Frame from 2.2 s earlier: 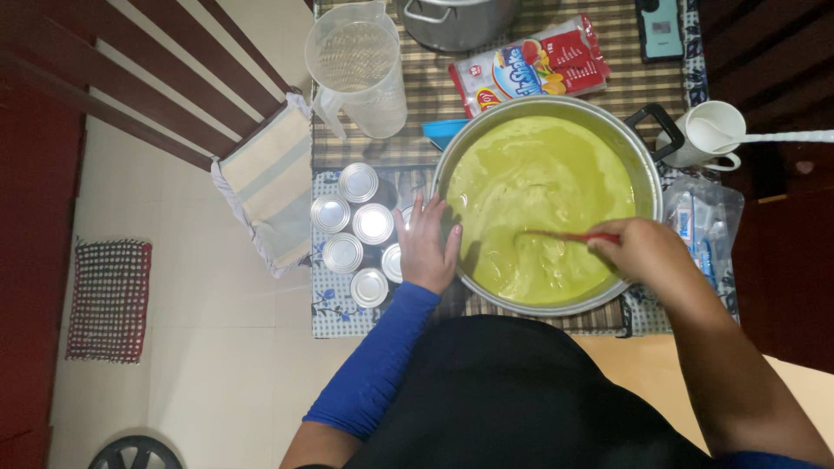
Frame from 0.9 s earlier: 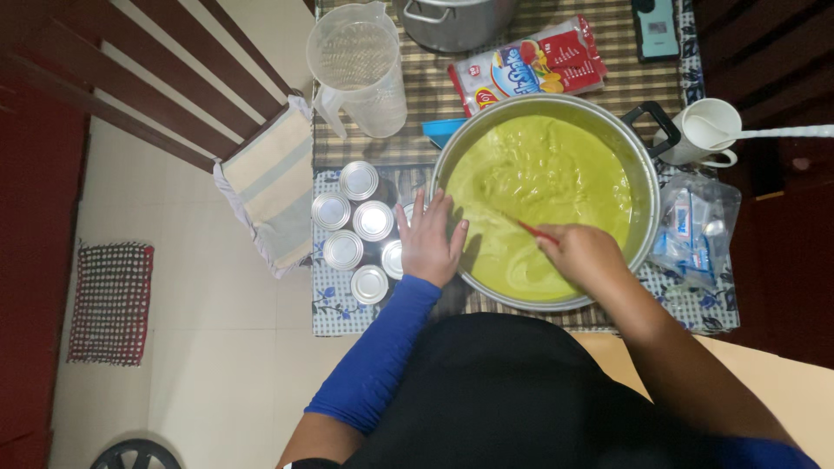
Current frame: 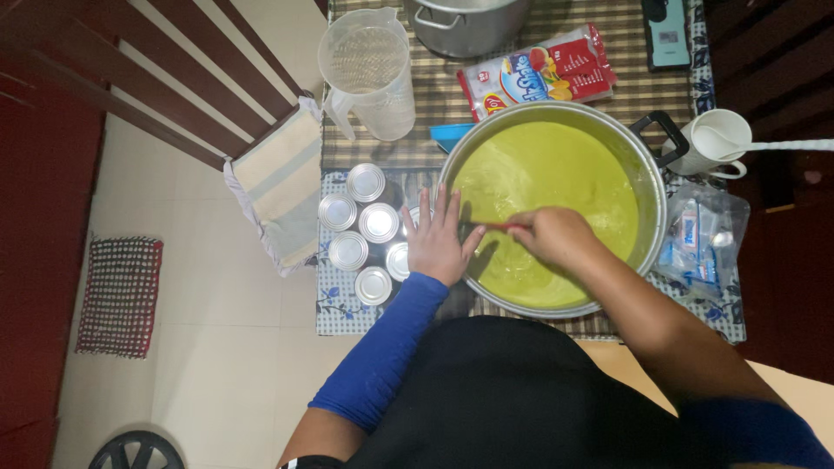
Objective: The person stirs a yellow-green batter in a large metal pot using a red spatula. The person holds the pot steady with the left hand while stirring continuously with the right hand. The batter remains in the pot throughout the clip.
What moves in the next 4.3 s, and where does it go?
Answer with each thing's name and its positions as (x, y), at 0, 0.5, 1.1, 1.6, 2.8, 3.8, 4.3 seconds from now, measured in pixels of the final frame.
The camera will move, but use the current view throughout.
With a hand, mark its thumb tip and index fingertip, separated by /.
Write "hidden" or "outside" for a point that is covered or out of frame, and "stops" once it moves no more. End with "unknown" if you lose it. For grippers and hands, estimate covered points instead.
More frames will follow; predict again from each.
red spatula: (499, 227) (559, 149) (615, 256) (525, 269) (598, 202) (575, 272) (589, 244)
left hand: (482, 230)/(453, 191) (475, 226)/(449, 190) (472, 226)/(447, 194) (466, 225)/(449, 196) stops
right hand: (508, 234)/(508, 227) (572, 162)/(572, 151) (624, 266)/(633, 270) (532, 273)/(534, 270) (626, 228)/(630, 217) (599, 287)/(595, 272) (605, 263)/(605, 249)

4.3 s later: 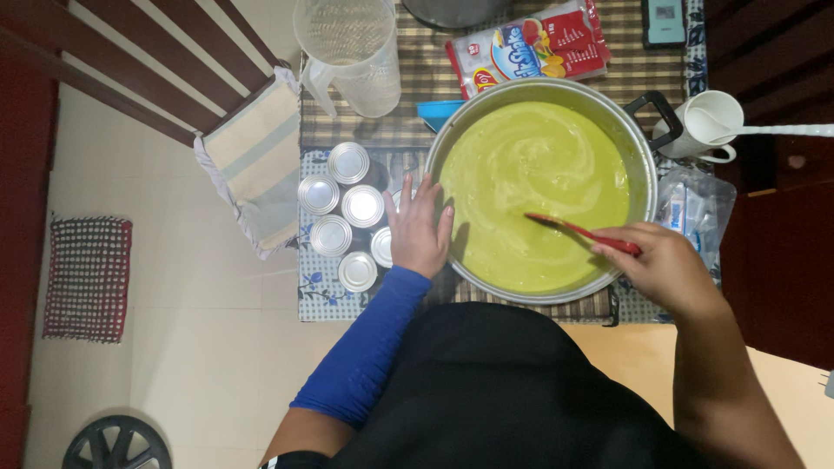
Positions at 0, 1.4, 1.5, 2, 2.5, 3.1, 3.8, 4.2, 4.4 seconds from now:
red spatula: (580, 232) (623, 130) (616, 118) (644, 139) (591, 104) (641, 129) (641, 128) (621, 172) (594, 203)
right hand: (596, 252)/(596, 237) (635, 140)/(638, 128) (629, 124)/(634, 113) (655, 138)/(664, 131) (601, 110)/(607, 97) (651, 128)/(660, 120) (652, 124)/(665, 121) (640, 191)/(641, 173) (614, 224)/(613, 208)

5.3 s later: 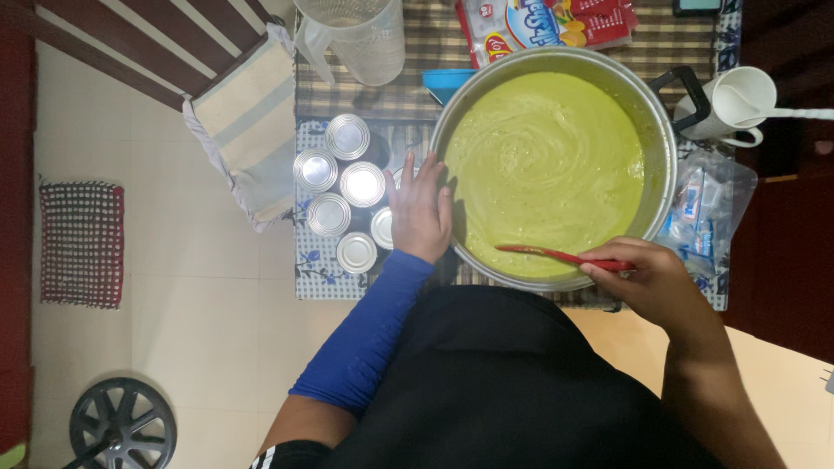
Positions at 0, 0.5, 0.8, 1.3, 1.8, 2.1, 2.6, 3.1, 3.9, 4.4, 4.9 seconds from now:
red spatula: (563, 257) (571, 206) (586, 177) (601, 133) (632, 156) (620, 129) (635, 99) (628, 73) (611, 65) (661, 77) (691, 66)
left hand: (443, 190)/(441, 167) (445, 188)/(442, 165) (445, 188)/(442, 165) (447, 187)/(442, 165) (448, 187)/(444, 164) (447, 185)/(441, 162) (446, 186)/(441, 163) (446, 186)/(439, 162) (447, 187)/(439, 163) (548, 205)/(553, 166) (624, 311)/(636, 286)
right hand: (585, 272)/(581, 259) (591, 225)/(590, 218) (605, 193)/(603, 180) (619, 151)/(620, 133) (650, 177)/(653, 158) (640, 148)/(642, 129) (654, 113)/(659, 96) (645, 78)/(647, 68) (631, 73)/(639, 57) (678, 81)/(692, 69) (712, 59)/(726, 62)

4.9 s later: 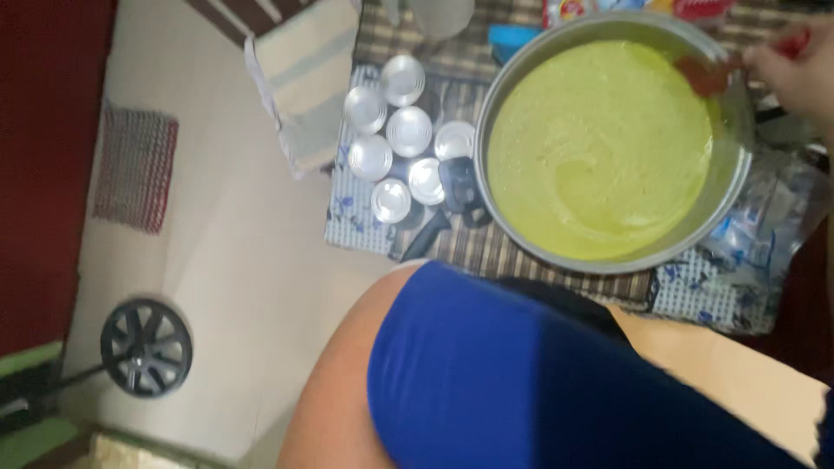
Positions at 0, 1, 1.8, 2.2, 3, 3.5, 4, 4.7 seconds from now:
red spatula: (732, 64) (720, 93) (611, 219) (621, 177) (637, 88) (698, 75) (637, 38) (637, 36)
left hand: (621, 291)/(636, 268) (572, 311)/(571, 301) (481, 175)/(472, 143) (488, 171)/(474, 135) (485, 167)/(470, 133) stops
right hand: (755, 57)/(770, 62) (728, 80)/(728, 78) (633, 247)/(636, 231) (636, 202)/(640, 188) (653, 109)/(658, 92) (722, 80)/(728, 72) (657, 49)/(663, 30) (653, 45)/(656, 29)

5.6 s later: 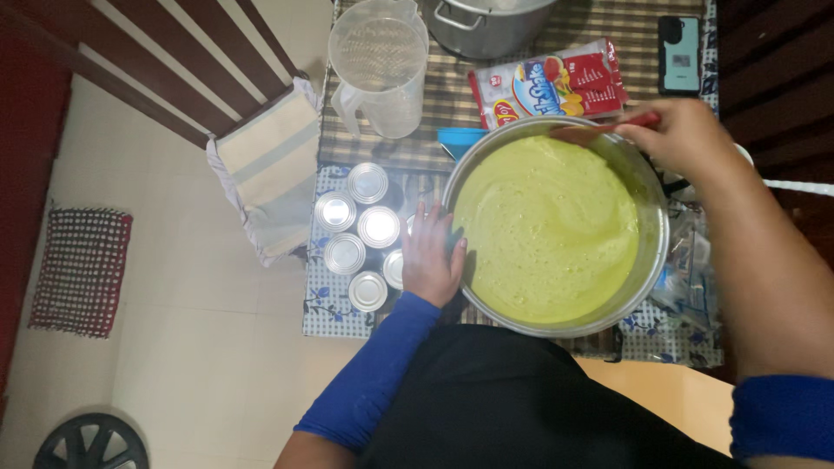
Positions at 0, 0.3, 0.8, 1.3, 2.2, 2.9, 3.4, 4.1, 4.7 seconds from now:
red spatula: (603, 129) (639, 144) (632, 148) (610, 224) (625, 197) (672, 205) (673, 210) (680, 209) (650, 171)
right hand: (619, 133)/(624, 120) (660, 145)/(670, 140) (650, 156)/(661, 148) (628, 247)/(623, 238) (638, 216)/(641, 207) (683, 215)/(690, 208) (687, 214)/(695, 210) (697, 212)/(706, 209) (662, 179)/(667, 170)

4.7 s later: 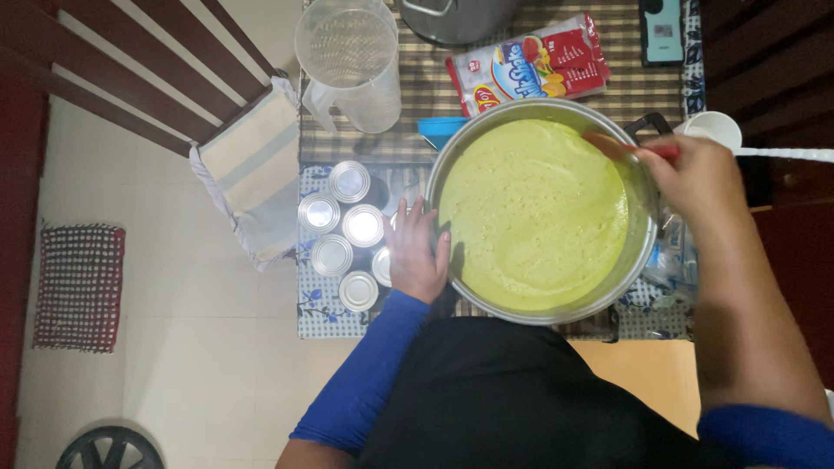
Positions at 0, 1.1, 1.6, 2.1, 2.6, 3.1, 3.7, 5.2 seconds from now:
red spatula: (629, 150) (549, 183) (581, 162) (615, 143) (636, 146) (567, 120) (533, 176) (539, 98)
right hand: (641, 157)/(646, 148) (564, 204)/(563, 194) (595, 179)/(599, 165) (630, 157)/(630, 147) (650, 150)/(660, 142) (582, 131)/(585, 115) (556, 188)/(550, 171) (555, 98)/(561, 83)

